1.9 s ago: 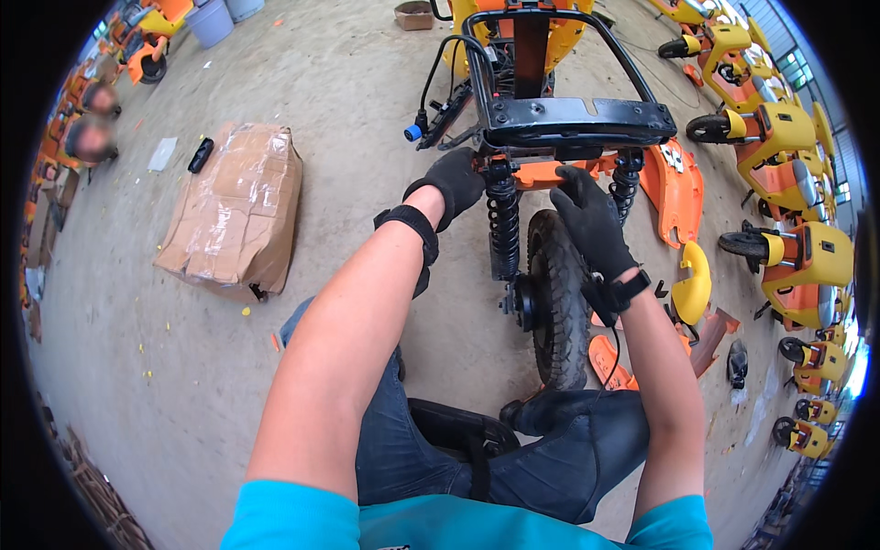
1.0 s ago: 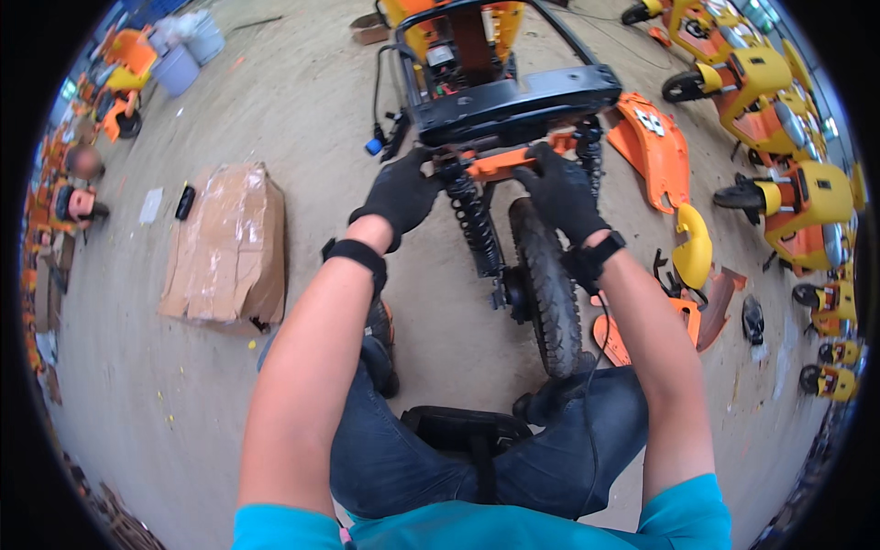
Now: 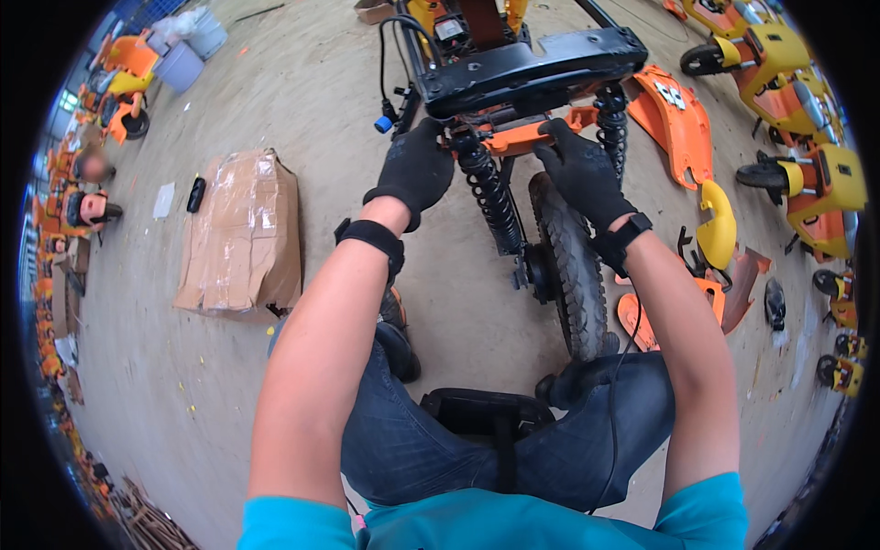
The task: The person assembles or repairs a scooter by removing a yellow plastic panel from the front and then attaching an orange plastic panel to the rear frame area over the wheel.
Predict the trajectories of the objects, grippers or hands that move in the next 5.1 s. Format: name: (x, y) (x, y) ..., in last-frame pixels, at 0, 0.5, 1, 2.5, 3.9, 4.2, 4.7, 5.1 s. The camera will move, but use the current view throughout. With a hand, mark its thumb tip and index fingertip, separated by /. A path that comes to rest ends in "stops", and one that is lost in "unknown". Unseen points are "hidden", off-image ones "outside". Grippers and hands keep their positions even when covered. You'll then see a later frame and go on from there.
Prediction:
left hand: (447, 149)/(445, 130) (452, 149)/(450, 127) (453, 149)/(452, 132) (453, 153)/(459, 141) (444, 149)/(448, 140) (441, 152)/(443, 141) (447, 152)/(455, 143) (463, 147)/(471, 139)

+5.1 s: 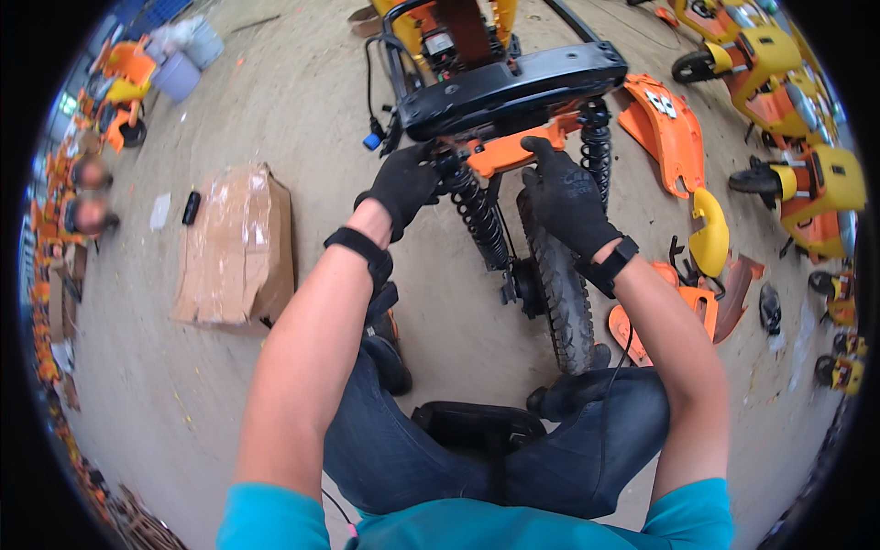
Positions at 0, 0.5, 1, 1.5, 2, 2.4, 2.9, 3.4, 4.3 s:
left hand: (446, 165)/(455, 157) (452, 164)/(456, 158) (457, 167)/(461, 163) (459, 174)/(452, 152) (448, 171)/(451, 149) (468, 201)/(468, 180) (471, 194)/(454, 181) (475, 186)/(466, 164) (465, 174)/(453, 157)
right hand: (530, 175)/(531, 144) (535, 169)/(533, 149) (538, 163)/(540, 145) (541, 166)/(540, 146) (538, 165)/(540, 146) (537, 165)/(539, 146) (537, 177)/(542, 156) (543, 163)/(548, 133) (532, 183)/(540, 138)

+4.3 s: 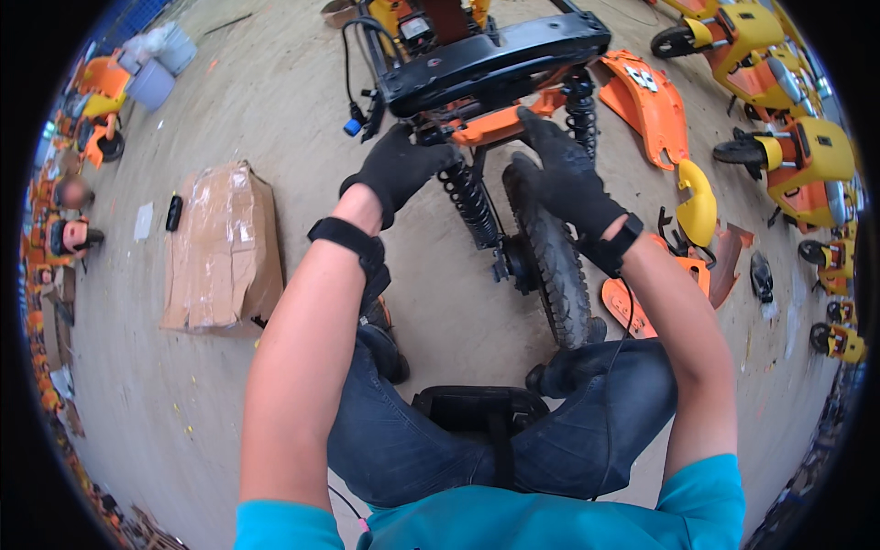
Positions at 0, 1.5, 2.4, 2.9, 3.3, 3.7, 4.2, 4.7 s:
left hand: (451, 152)/(437, 136) (466, 143)/(447, 152) (465, 139)/(446, 144) (458, 141)/(436, 152) (458, 144)/(442, 150) (443, 173)/(445, 140) (441, 158)/(439, 152) (438, 158)/(451, 141)
right hand: (520, 157)/(525, 113) (533, 180)/(538, 132) (536, 177)/(540, 130) (530, 181)/(531, 141) (529, 181)/(527, 137) (533, 178)/(526, 136) (542, 175)/(530, 133) (535, 180)/(533, 143)

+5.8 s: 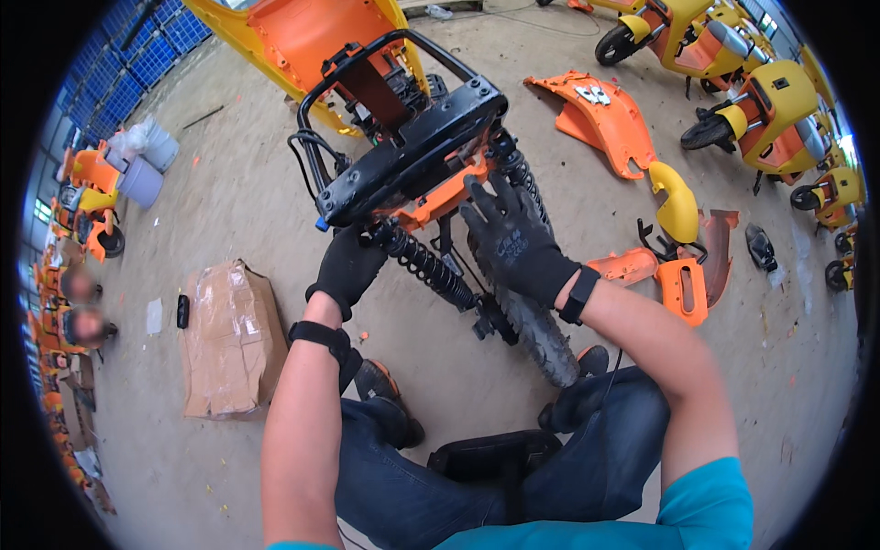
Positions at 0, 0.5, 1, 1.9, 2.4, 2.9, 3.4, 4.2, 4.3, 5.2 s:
orange plastic fender panel: (444, 197) (441, 198) (436, 204) (439, 199) (454, 192) (454, 192) (455, 191) (461, 195) (462, 196) (466, 204)
left hand: (388, 241)/(381, 221) (391, 238)/(385, 228) (376, 241)/(373, 229) (381, 229)/(386, 235) (378, 237)/(377, 230) (380, 207)/(380, 199) (360, 198)/(369, 197) (337, 175)/(364, 190) (334, 176)/(360, 191) (386, 210)/(405, 216)
right hand: (483, 243)/(472, 206) (482, 244)/(467, 205) (483, 242)/(466, 205) (480, 237)/(463, 199) (491, 233)/(477, 191) (493, 228)/(475, 188) (492, 228)/(474, 189) (500, 230)/(484, 200) (501, 232)/(486, 203) (562, 159)/(563, 151)

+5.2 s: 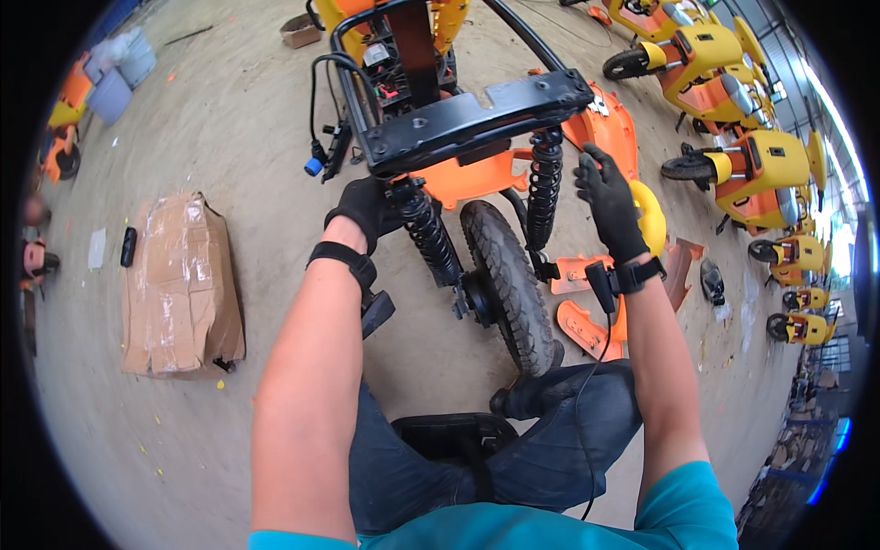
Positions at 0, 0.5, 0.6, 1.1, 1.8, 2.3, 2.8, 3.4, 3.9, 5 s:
orange plastic fender panel: (470, 177) (461, 176) (462, 174) (460, 172) (452, 157) (446, 166) (454, 164) (456, 162) (495, 153) (460, 160)
left hand: (384, 164)/(402, 176) (364, 160)/(387, 170) (364, 161)/(387, 171) (368, 164)/(386, 172) (359, 171)/(376, 170) (358, 177)/(377, 171) (357, 170)/(375, 170) (379, 169)/(387, 175) (418, 196)/(420, 205) (414, 169)/(417, 169)
right hand: (585, 161)/(582, 152) (539, 159)/(533, 146) (534, 176)/(534, 146) (534, 166)/(526, 140) (537, 155)/(535, 126) (536, 148)/(534, 135) (542, 134)/(530, 137) (551, 156)/(541, 134) (575, 172)/(565, 144) (595, 179)/(596, 165)

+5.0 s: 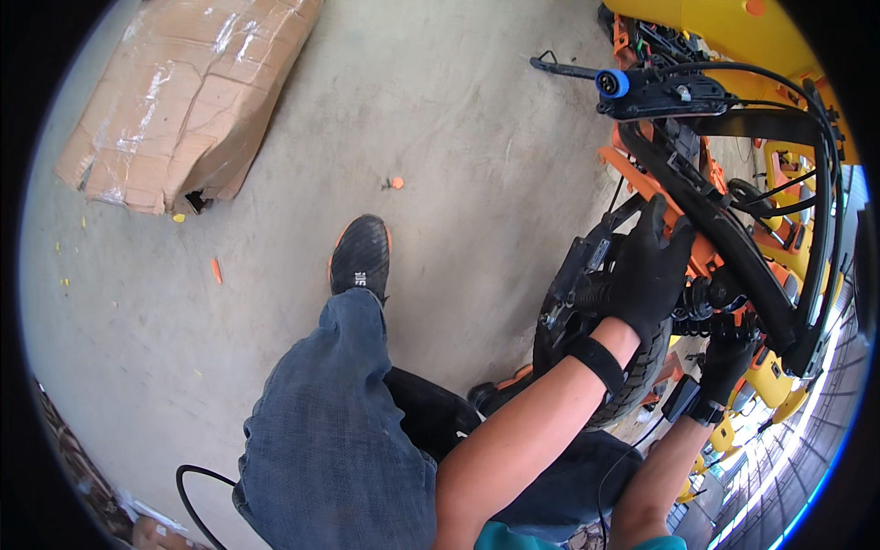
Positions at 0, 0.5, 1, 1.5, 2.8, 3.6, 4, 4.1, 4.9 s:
orange plastic fender panel: (674, 213) (671, 213) (670, 217) (672, 220) (683, 205) (695, 227) (702, 263) (704, 255) (712, 267)
left hand: (689, 225)/(663, 199) (688, 231)/(659, 203) (689, 235)/(663, 209) (693, 237)/(665, 206) (699, 232)/(660, 191) (606, 220)/(609, 211) (660, 226)/(681, 189) (656, 228)/(679, 188) (731, 206)/(706, 199)
right hand: (718, 324)/(727, 316) (718, 319)/(740, 309) (712, 320)/(735, 313) (714, 320)/(741, 312) (725, 315)/(732, 306) (725, 302)/(737, 287) (746, 297)/(741, 281) stops

